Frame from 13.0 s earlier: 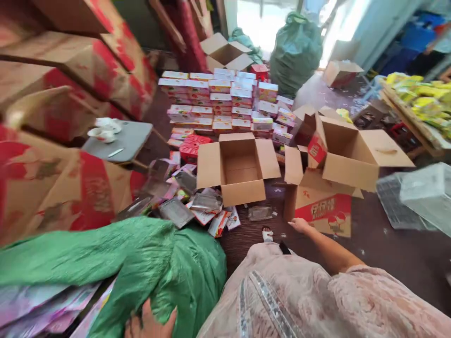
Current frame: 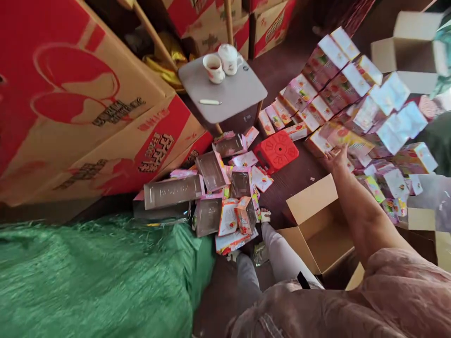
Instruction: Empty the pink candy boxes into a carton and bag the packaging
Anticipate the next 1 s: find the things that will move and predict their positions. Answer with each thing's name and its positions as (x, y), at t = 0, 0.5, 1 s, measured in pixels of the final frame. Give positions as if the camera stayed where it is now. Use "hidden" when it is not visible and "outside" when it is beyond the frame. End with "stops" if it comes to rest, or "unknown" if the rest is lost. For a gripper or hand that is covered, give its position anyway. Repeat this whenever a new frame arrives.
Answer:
white and yellow candy box: (350, 143) (325, 136) (325, 136)
empty pink candy box with clear plastic tray: (241, 184) (248, 184) (259, 183)

